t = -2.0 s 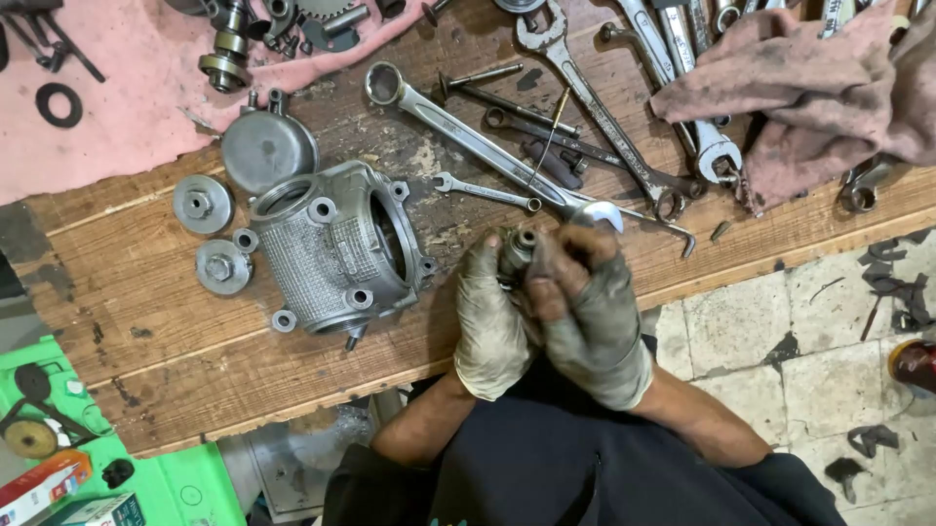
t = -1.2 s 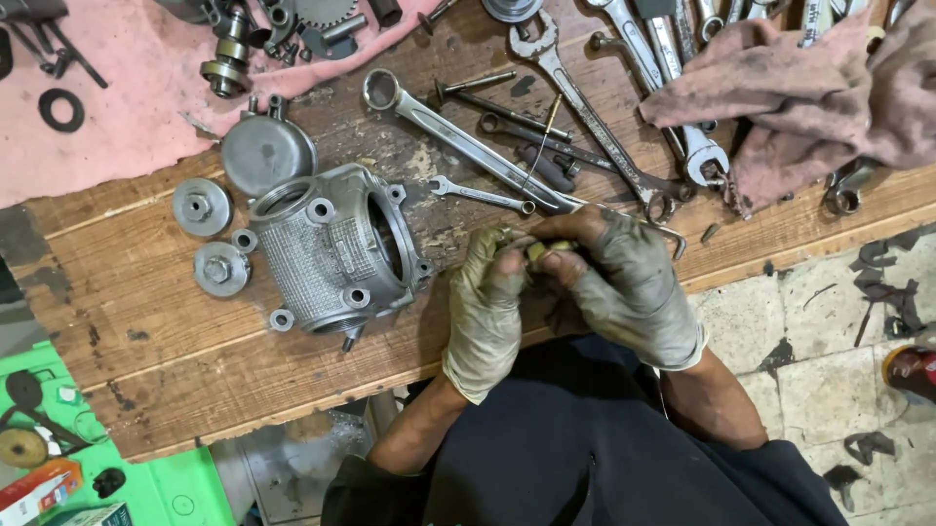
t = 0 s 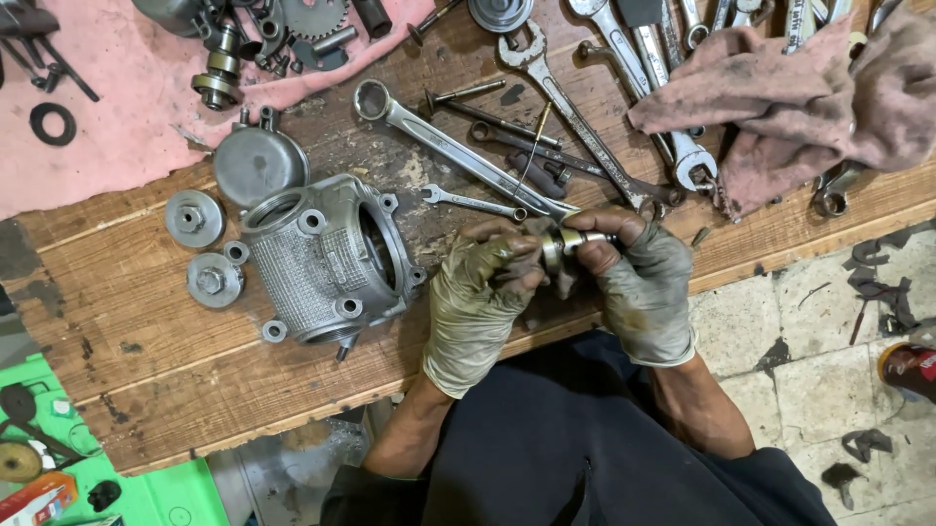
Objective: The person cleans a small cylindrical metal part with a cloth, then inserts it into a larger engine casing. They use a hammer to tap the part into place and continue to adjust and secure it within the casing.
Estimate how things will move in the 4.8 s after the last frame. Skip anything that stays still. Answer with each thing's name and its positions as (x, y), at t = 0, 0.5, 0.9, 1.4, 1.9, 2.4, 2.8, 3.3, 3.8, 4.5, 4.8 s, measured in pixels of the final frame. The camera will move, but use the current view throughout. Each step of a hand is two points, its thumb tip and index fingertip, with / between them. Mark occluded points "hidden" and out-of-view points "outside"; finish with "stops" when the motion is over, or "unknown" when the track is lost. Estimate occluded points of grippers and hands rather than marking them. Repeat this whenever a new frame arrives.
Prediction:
small steel camshaft with bearing: (570, 243) (557, 270) (548, 288) (561, 267) (573, 269) (530, 288) (549, 282) (576, 273) (557, 293) (554, 259) (559, 256)
small grey-brown rag: (535, 263) (510, 284) (510, 250) (521, 251) (547, 249) (538, 244) (537, 250) (536, 260) (543, 244) (537, 230) (518, 249)
left hand: (540, 263)/(532, 235) (533, 276)/(524, 273) (504, 240)/(486, 228) (527, 257)/(514, 248) (529, 283)/(546, 257) (536, 242)/(519, 229) (527, 256)/(526, 264) (552, 294)/(515, 257) (536, 250)/(532, 251) (543, 234)/(541, 240) (531, 248)/(529, 258)
right hand: (579, 235)/(575, 218) (541, 277)/(546, 250) (545, 293)/(541, 292) (563, 267)/(573, 268) (575, 292)/(573, 276) (563, 317)/(554, 308) (571, 310)/(567, 304) (566, 279)/(570, 254) (545, 288)/(548, 265) (559, 259)/(573, 245) (595, 233)/(577, 239)

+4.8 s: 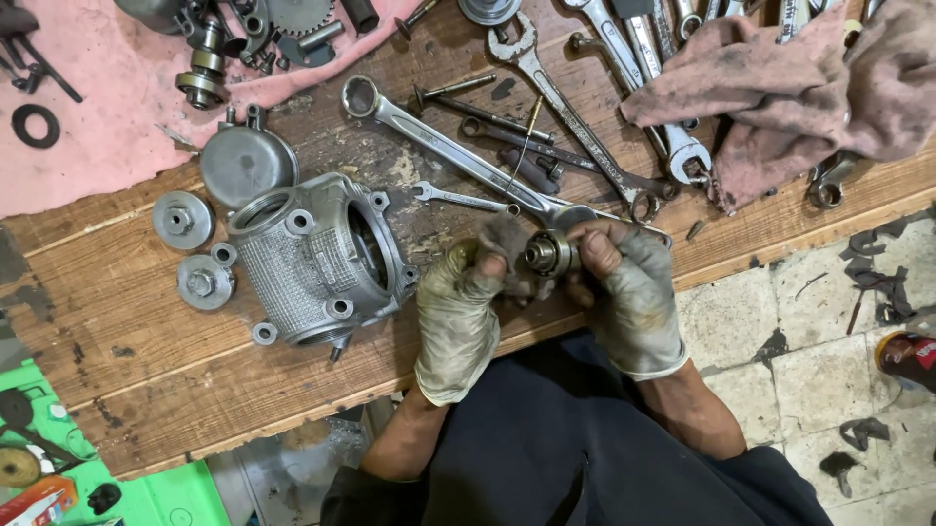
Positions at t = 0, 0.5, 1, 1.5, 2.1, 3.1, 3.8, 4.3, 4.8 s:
small steel camshaft with bearing: (553, 254) (553, 277) (559, 270) (550, 280) (539, 291) (562, 265) (561, 295) (568, 270) (578, 283)
small grey-brown rag: (510, 248) (523, 240) (533, 238) (549, 269) (504, 255) (520, 253) (526, 245) stops
left hand: (524, 247)/(522, 257) (542, 247)/(535, 236) (552, 253)/(536, 237) (548, 294)/(547, 246) (468, 267)/(491, 268) (543, 276)/(539, 250) (529, 256)/(531, 257) (546, 272)/(543, 261) (553, 276)/(550, 252)
right hand: (589, 231)/(570, 236) (583, 238)/(561, 248) (583, 229)/(569, 256) (570, 228)/(560, 251) (559, 248)/(562, 281) (587, 248)/(575, 254) (562, 315)/(580, 282) (559, 288)/(571, 234) (562, 296)/(570, 259)

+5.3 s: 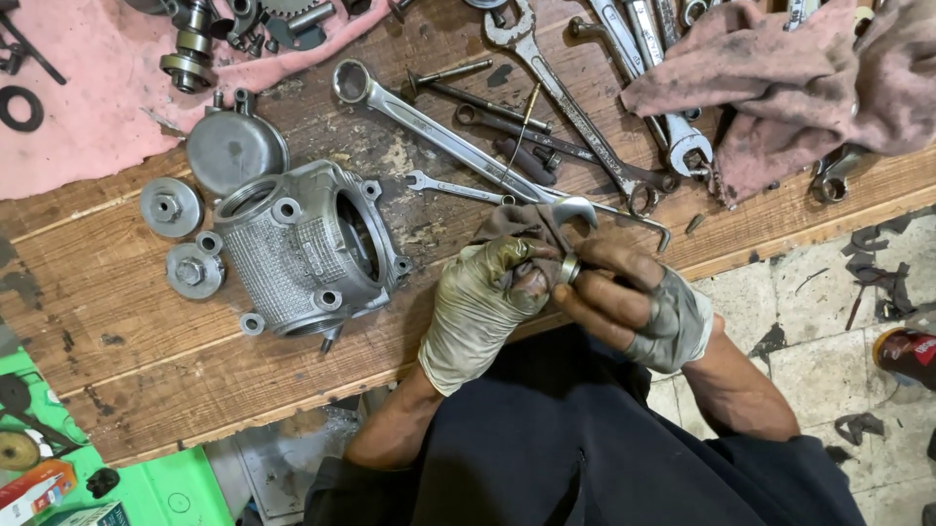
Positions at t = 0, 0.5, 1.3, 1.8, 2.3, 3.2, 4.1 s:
small steel camshaft with bearing: (575, 270) (579, 297) (586, 265) (582, 245) (583, 247) (489, 224) (537, 243)
small grey-brown rag: (526, 237) (531, 252) (536, 248) (531, 234) (539, 275) (513, 270) (601, 192)
left hand: (546, 264)/(556, 247) (518, 232)/(524, 241) (542, 261)/(536, 246) (537, 240)/(530, 186) (567, 274)/(561, 223) (495, 237)/(476, 213) (523, 252)/(529, 245)
right hand: (577, 303)/(560, 299) (581, 327)/(583, 324) (579, 281)/(577, 236) (574, 255)/(597, 204) (560, 251)/(596, 202) (523, 264)/(513, 253) (527, 232)/(532, 217)

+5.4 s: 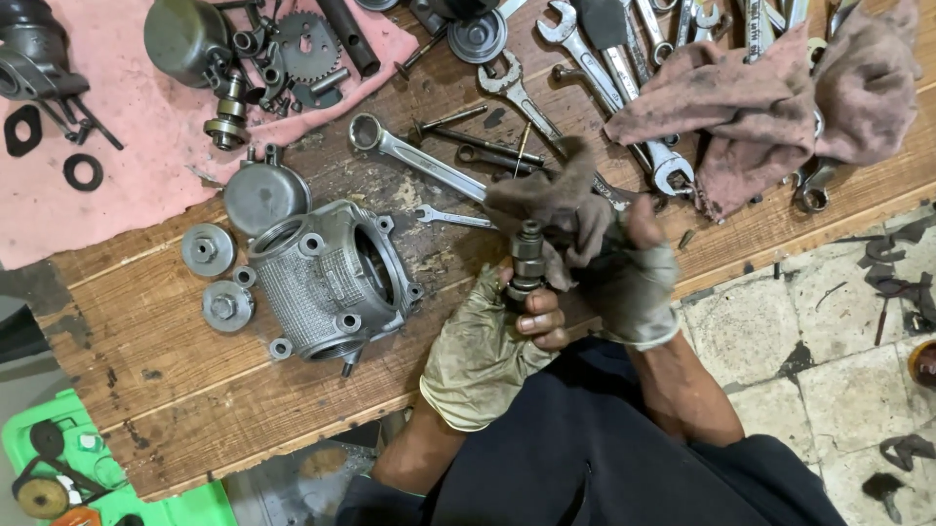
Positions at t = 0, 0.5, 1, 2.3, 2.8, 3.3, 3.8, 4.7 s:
small steel camshaft with bearing: (526, 263) (533, 278) (538, 290) (550, 295) (540, 277) (534, 297) (530, 290) (524, 278)
small grey-brown rag: (559, 205) (517, 258) (553, 218) (541, 243) (549, 229) (538, 240) (512, 255) (581, 221)
left hand: (501, 259)/(528, 286) (505, 284)/(538, 299) (519, 288)/(565, 292) (532, 289)/(558, 327) (546, 301)/(536, 293) (517, 298)/(541, 311) (515, 289)/(531, 269) (506, 293)/(540, 284)
right hand: (617, 209)/(512, 272) (527, 272)/(530, 219) (576, 208)/(580, 207) (525, 238)/(521, 216) (578, 224)/(553, 231) (547, 251)/(546, 231) (515, 300)/(518, 267) (538, 264)/(544, 244)

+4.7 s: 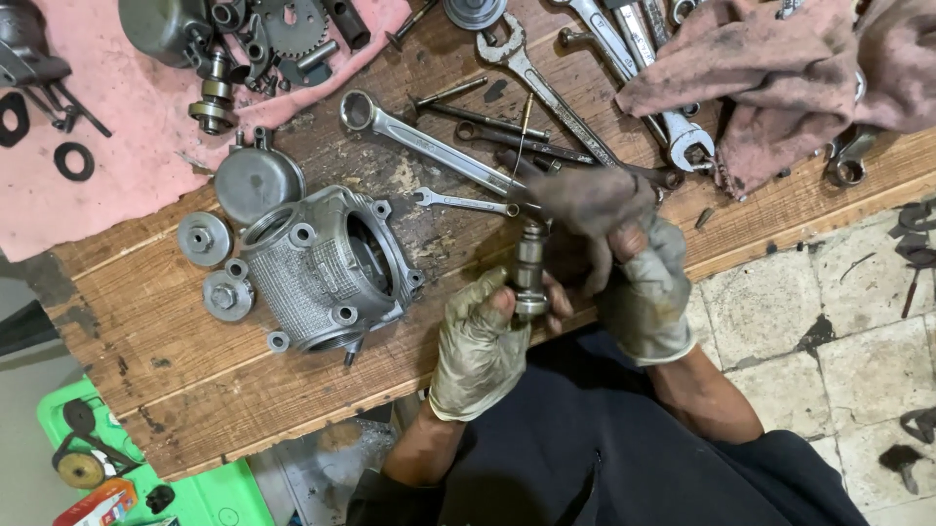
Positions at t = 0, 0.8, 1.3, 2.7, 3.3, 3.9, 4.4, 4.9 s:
small steel camshaft with bearing: (529, 269) (545, 276) (527, 290) (524, 284) (520, 296) (511, 293) stops
small grey-brown rag: (591, 207) (561, 195) (533, 229) (549, 227) (534, 221) (546, 242) (561, 253) (551, 231)
left hand: (510, 286)/(547, 275) (574, 298)/(549, 284) (520, 288)/(549, 303) (533, 286)/(531, 295) (541, 292)/(525, 300) (522, 299)/(515, 303) (504, 303)/(508, 307) (502, 286)/(524, 289)
right hand: (544, 254)/(550, 233) (538, 193)/(520, 189) (539, 287)/(541, 281) (551, 291)/(544, 267) (534, 274)/(525, 267) (548, 266)/(536, 257) (569, 234)/(577, 277) (536, 277)/(556, 263)

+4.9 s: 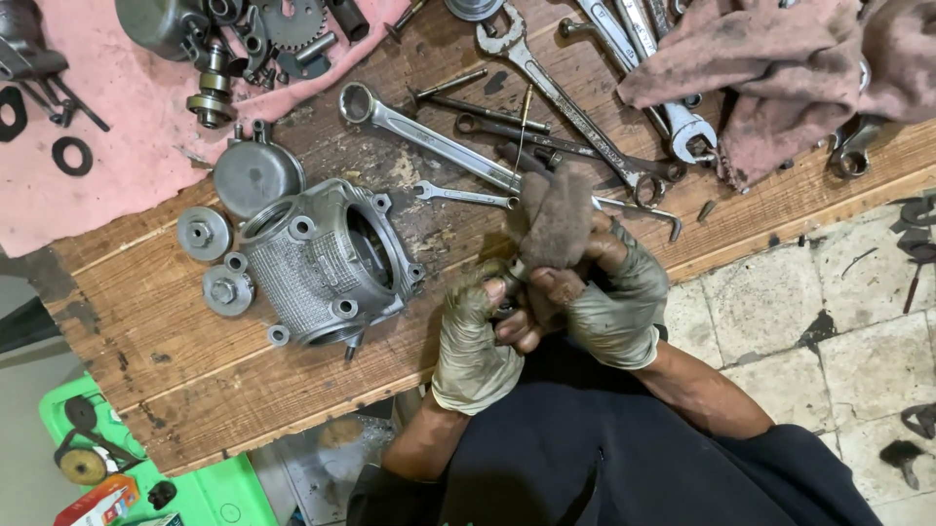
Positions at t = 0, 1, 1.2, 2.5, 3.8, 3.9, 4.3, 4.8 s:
small steel camshaft with bearing: (512, 281) (522, 283) (520, 273) (532, 277) (509, 260) (509, 263) (498, 262) (508, 264)
small grey-brown rag: (553, 225) (537, 222) (535, 221) (517, 232) (553, 225) (572, 223) (562, 227) (563, 229)
left hand: (503, 281)/(525, 283) (508, 274)/(535, 297) (501, 265)/(535, 294) (501, 261)/(548, 291) (508, 247)/(529, 245) (505, 261)/(533, 254) (495, 249)/(505, 242) (504, 253)/(506, 248)
right hand: (537, 271)/(557, 257) (536, 246)/(549, 231) (554, 239)/(553, 236) (518, 275)/(526, 247) (563, 272)/(565, 249) (579, 266)/(578, 209) (536, 300)/(554, 291) (566, 250)/(564, 267)

